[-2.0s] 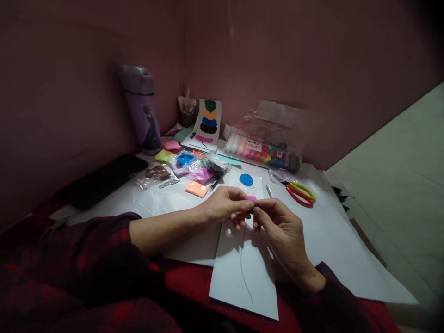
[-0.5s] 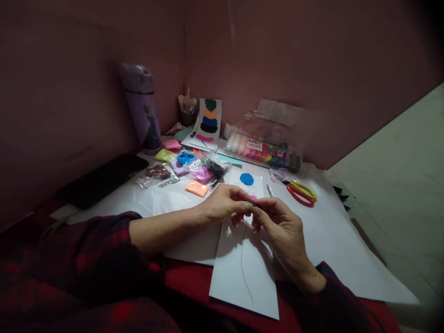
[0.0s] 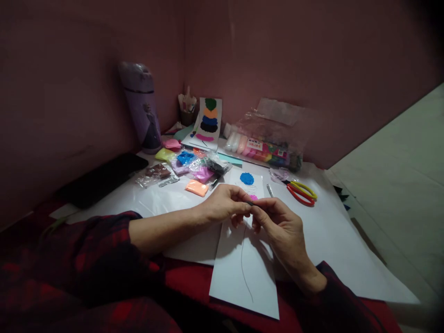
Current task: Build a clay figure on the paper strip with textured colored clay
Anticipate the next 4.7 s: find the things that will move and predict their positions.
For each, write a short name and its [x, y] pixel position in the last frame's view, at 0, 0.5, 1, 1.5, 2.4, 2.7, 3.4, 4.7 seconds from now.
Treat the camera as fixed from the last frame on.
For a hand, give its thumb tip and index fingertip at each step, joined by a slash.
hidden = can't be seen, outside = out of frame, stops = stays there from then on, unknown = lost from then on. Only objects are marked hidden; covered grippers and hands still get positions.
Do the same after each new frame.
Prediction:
left hand: [258, 209]/[251, 206] [256, 210]/[252, 207] [256, 208]/[253, 205] [251, 202]/[251, 199] [246, 209]/[248, 206] [246, 210]/[248, 206] [244, 213]/[249, 208] [250, 208]/[250, 206]
right hand: [252, 207]/[253, 206] [252, 207]/[253, 206] [255, 207]/[256, 206] [256, 207]/[257, 206] [250, 212]/[248, 210] [249, 212]/[248, 210] [247, 214]/[244, 211] [254, 207]/[252, 207]

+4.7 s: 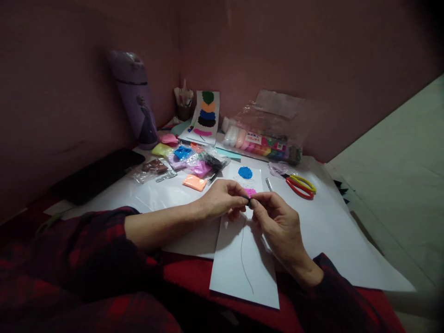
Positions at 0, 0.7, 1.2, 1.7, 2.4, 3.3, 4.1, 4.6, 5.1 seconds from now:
left hand: [248, 201]/[248, 199] [257, 198]/[251, 198] [255, 198]/[251, 199] [246, 185]/[244, 189] [258, 196]/[254, 199] [261, 198]/[252, 201] [261, 197]/[250, 201] [260, 200]/[249, 203] [258, 201]/[248, 203]

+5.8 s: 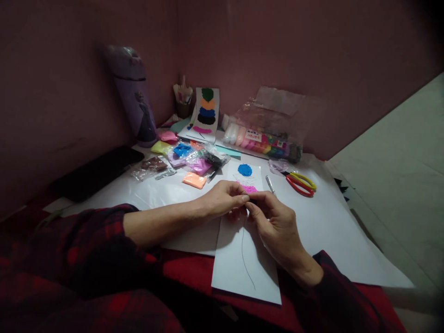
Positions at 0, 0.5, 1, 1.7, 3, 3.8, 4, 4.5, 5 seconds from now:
small piece of black clay: [248, 201] [251, 198] [250, 195] [254, 195] [254, 198] [255, 194] [259, 191] [253, 195] [252, 195]
left hand: [257, 199]/[247, 202] [255, 196]/[246, 198] [248, 194]/[248, 193] [261, 197]/[253, 193] [265, 191]/[250, 200] [258, 197]/[253, 196] [257, 192]/[253, 193] [261, 198]/[253, 191] [256, 198]/[249, 199]
right hand: [248, 203]/[245, 199] [248, 200]/[250, 198] [253, 197]/[255, 195] [256, 194]/[253, 193] [250, 202]/[248, 194] [259, 193]/[259, 191] [265, 188]/[266, 187] [250, 198]/[250, 189] [252, 197]/[251, 193]

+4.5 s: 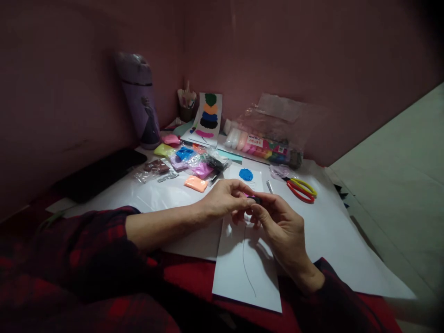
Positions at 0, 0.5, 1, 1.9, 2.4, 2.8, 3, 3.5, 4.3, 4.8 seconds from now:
left hand: [263, 203]/[255, 196] [259, 203]/[252, 204] [256, 204]/[251, 202] [260, 200]/[254, 199] [257, 200]/[251, 199] [257, 200]/[252, 199] [258, 201]/[251, 199] [255, 203]/[251, 202] [252, 207]/[250, 205] [256, 198]/[252, 199]
right hand: [253, 203]/[253, 194] [255, 202]/[254, 198] [256, 202]/[256, 200] [259, 198]/[258, 198] [254, 203]/[253, 199] [254, 204]/[253, 199] [254, 204]/[253, 199] [253, 205]/[251, 200] [250, 207]/[249, 202] [260, 200]/[258, 199]

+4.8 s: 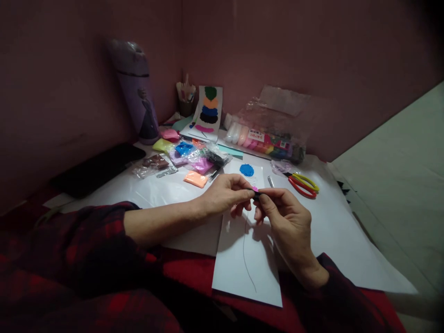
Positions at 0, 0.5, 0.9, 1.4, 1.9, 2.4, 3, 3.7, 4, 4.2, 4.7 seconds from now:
left hand: [257, 193]/[253, 194] [262, 196]/[254, 189] [261, 201]/[252, 198] [264, 196]/[253, 195] [264, 197]/[258, 190] [261, 196]/[259, 196] [261, 193]/[255, 195] [265, 193]/[256, 189] [271, 197]/[261, 195] [268, 197]/[260, 195] [257, 198]/[254, 197]

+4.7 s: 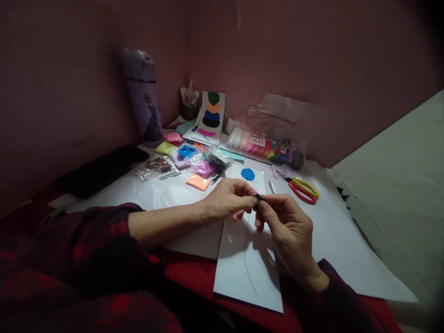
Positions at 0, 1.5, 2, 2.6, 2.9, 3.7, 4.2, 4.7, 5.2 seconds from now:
small piece of black clay: [258, 198] [259, 199] [259, 198] [260, 198] [258, 200] [254, 203] [254, 203] [252, 204] [250, 206]
left hand: [260, 202]/[257, 201] [267, 203]/[254, 201] [262, 199]/[256, 200] [259, 197]/[253, 198] [259, 200]/[253, 200] [259, 206]/[256, 206] [258, 207]/[255, 207] [254, 208]/[253, 208] [253, 208]/[251, 210]
right hand: [260, 203]/[260, 200] [257, 205]/[260, 201] [260, 202]/[262, 199] [266, 197]/[267, 196] [262, 200]/[263, 198] [256, 206]/[257, 203] [254, 205]/[255, 204] [253, 206]/[254, 204] [252, 207]/[252, 204]

